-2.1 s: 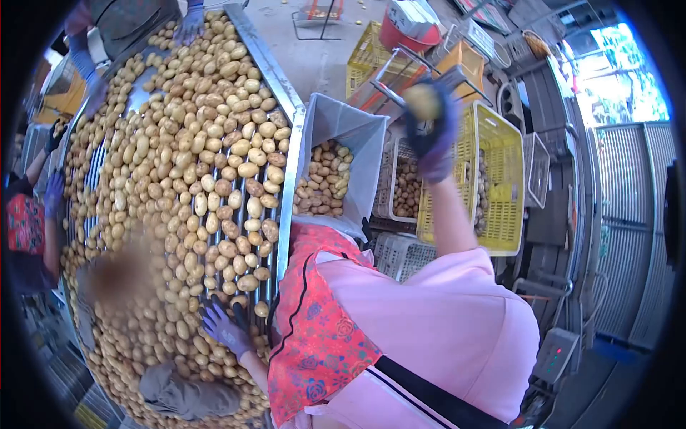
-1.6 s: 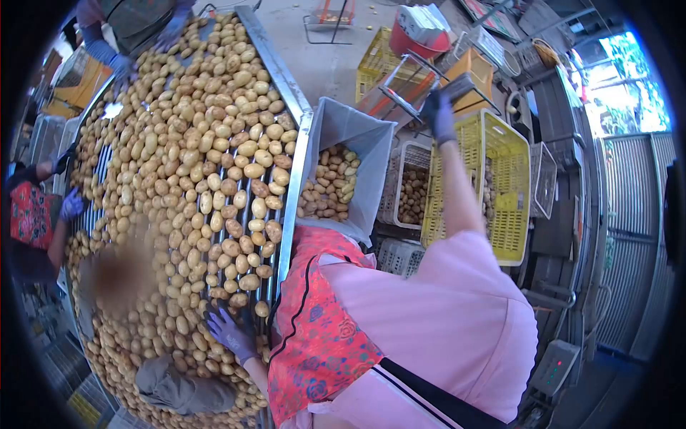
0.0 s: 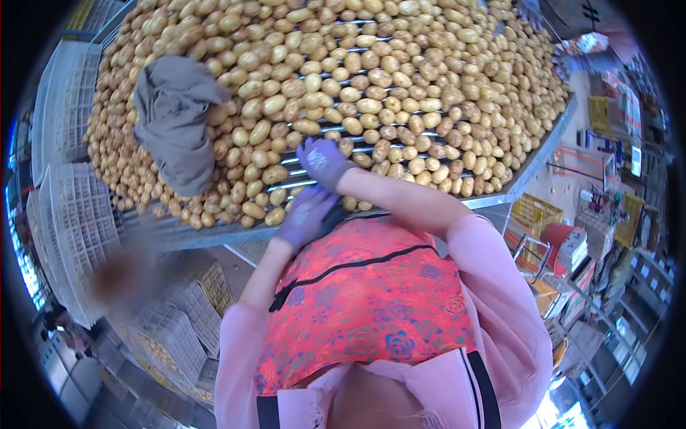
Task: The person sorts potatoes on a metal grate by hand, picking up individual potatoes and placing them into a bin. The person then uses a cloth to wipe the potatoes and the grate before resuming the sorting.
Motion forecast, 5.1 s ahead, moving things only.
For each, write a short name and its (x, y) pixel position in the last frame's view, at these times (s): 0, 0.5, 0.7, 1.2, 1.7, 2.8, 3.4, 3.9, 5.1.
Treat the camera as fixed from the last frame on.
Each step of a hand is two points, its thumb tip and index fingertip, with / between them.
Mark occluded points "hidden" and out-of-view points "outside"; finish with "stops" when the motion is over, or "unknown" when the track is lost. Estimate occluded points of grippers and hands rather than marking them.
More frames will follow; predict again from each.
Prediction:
left hand: (338, 214)/(339, 194) (388, 179)/(402, 157) (441, 193)/(456, 174) (476, 89)/(489, 77) (416, 3)/outside (406, 170)/(411, 137) (385, 36)/(385, 16) (368, 27)/(363, 6) (371, 105)/(374, 84)
right hand: (312, 162)/(305, 151) (469, 230)/(472, 221) (471, 275)/(474, 285) (467, 101)/(490, 104) (523, 40)/(519, 40) (475, 273)/(483, 267) (418, 69)/(443, 56) outside (402, 91)/(399, 72)

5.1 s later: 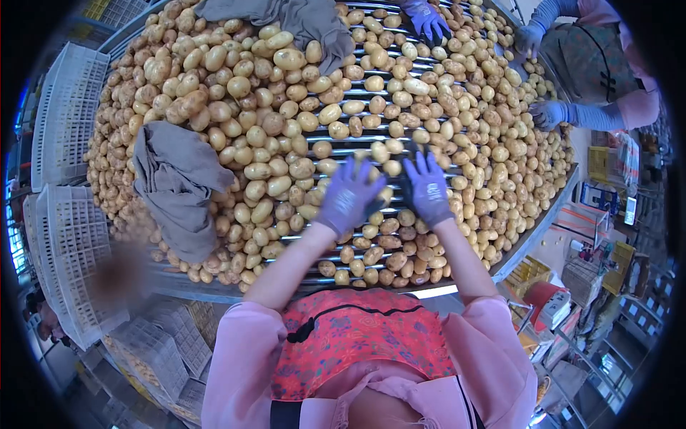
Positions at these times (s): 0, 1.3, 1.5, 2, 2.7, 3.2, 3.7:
left hand: (376, 199)/(382, 177) (368, 283)/(374, 257) (315, 289)/(308, 264) (329, 275)/(328, 249) (411, 273)/(426, 250) (308, 223)/(294, 193) (322, 289)/(316, 268)
right hand: (408, 181)/(408, 161) (441, 213)/(438, 202) (418, 215)/(410, 202) (367, 215)/(351, 214) (456, 334)/(456, 336) (446, 218)/(448, 212) (402, 234)/(402, 224)

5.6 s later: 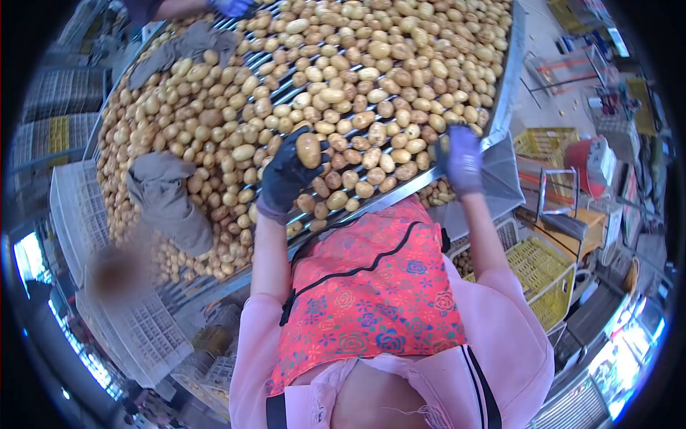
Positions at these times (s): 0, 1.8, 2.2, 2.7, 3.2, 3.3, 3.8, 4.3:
brown oval potato: (309, 149) (418, 305) hidden hidden hidden hidden hidden hidden
left hand: (322, 164)/(311, 133) (346, 200)/(341, 165) (342, 198)/(340, 169) (426, 138)/(433, 116) (372, 30)/(379, 14) (345, 33)/(348, 15) (330, 70)/(327, 50) (367, 23)/(360, 7)
right hand: (449, 142)/(462, 127) (419, 302)/(421, 300) (467, 238)/(467, 234) (462, 63)/(482, 57) outside outside (379, 102)/(397, 84) (399, 23)/(421, 12)

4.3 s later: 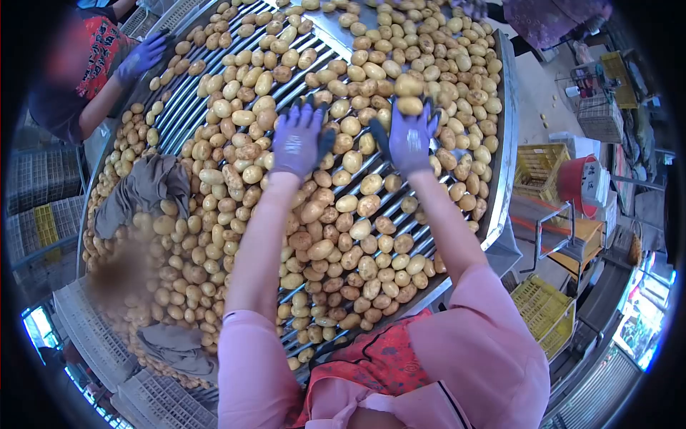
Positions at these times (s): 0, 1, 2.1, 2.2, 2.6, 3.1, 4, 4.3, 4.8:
left hand: (334, 135)/(321, 109) (364, 285)/(361, 257) (271, 280)/(256, 261) (274, 275)/(253, 252) (382, 289)/(378, 263) (368, 295)/(360, 265) (318, 213)/(307, 191) (291, 124)/(294, 110) (253, 170)/(269, 164)
right hand: (374, 122)/(399, 97) (397, 146)/(389, 136) (281, 153)/(268, 149) (299, 122)/(290, 117) (401, 237)/(395, 221) (344, 119)/(335, 102) (313, 108)/(310, 103) (321, 124)/(315, 109) (331, 170)/(324, 145)

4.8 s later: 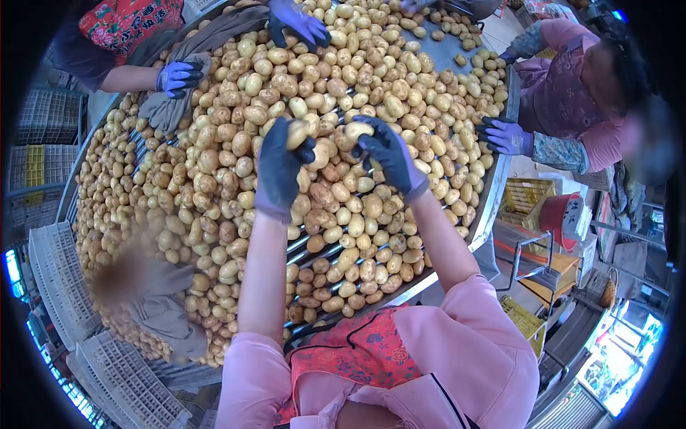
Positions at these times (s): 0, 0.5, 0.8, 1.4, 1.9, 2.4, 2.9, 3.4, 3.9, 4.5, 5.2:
grey cloth: (166, 306) (166, 306) (166, 306) (166, 306) (166, 306) (166, 306) (166, 306) (166, 306) (166, 306) (166, 309) (317, 272)
small yellow potato: (297, 134) (281, 188) (280, 196) (441, 301) hidden hidden hidden hidden hidden hidden hidden
round yellow potato: (358, 133) (300, 182) (299, 192) (429, 292) hidden hidden hidden hidden hidden hidden hidden
greenish potato: hidden hidden hidden hidden hidden hidden (303, 181) (438, 244) (510, 280) hidden hidden
left hand: (288, 127)/(302, 127) (305, 188)/(308, 166) (316, 199)/(315, 180) (356, 285)/(345, 257) (373, 213)/(367, 177) (310, 268)/(300, 247) (242, 124)/(224, 111) (302, 258)/(294, 237) (285, 307)/(269, 285) (181, 334)/(169, 330) (359, 312)/(353, 288)
right hand: (356, 145)/(352, 124) (355, 85)/(355, 73) (337, 145)/(341, 133) (453, 287)/(432, 285) (458, 285)/(465, 274) (420, 129)/(425, 119) (262, 134)/(253, 126) (379, 232)/(372, 205) (518, 280)/(513, 277) (253, 305)/(242, 276) (501, 189)/(496, 172)

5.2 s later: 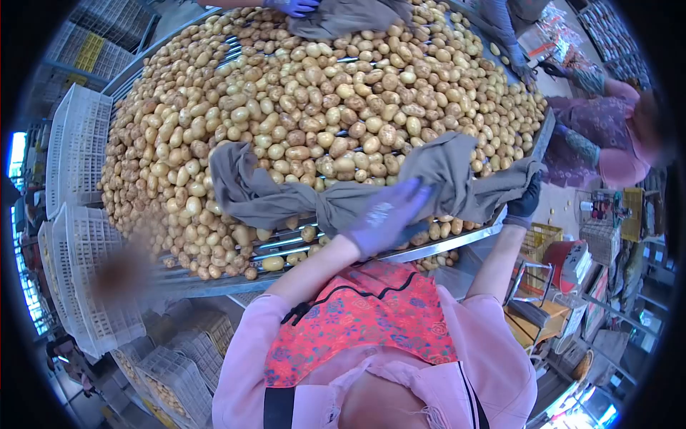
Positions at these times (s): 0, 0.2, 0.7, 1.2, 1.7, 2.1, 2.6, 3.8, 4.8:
grey cloth: (364, 195) (371, 205) (379, 205) (402, 122) (400, 80) (392, 91) (392, 77) (361, 120) (359, 90)
left hand: (410, 215)/(414, 187) (323, 213)/(313, 190) (271, 224)/(271, 205) (306, 25)/(299, 26) (382, 71)/(382, 49) (350, 111)/(357, 97) (345, 100)/(356, 84) (320, 149)/(324, 128) (339, 97)/(331, 70)
right hand: (527, 173)/(525, 161) (506, 187)/(513, 181) (482, 182)/(487, 174) (552, 96)/(555, 94) (446, 60)/(454, 50) (408, 112)/(407, 99) (399, 87)/(402, 81) (386, 120)/(378, 108) (371, 78)/(386, 61)

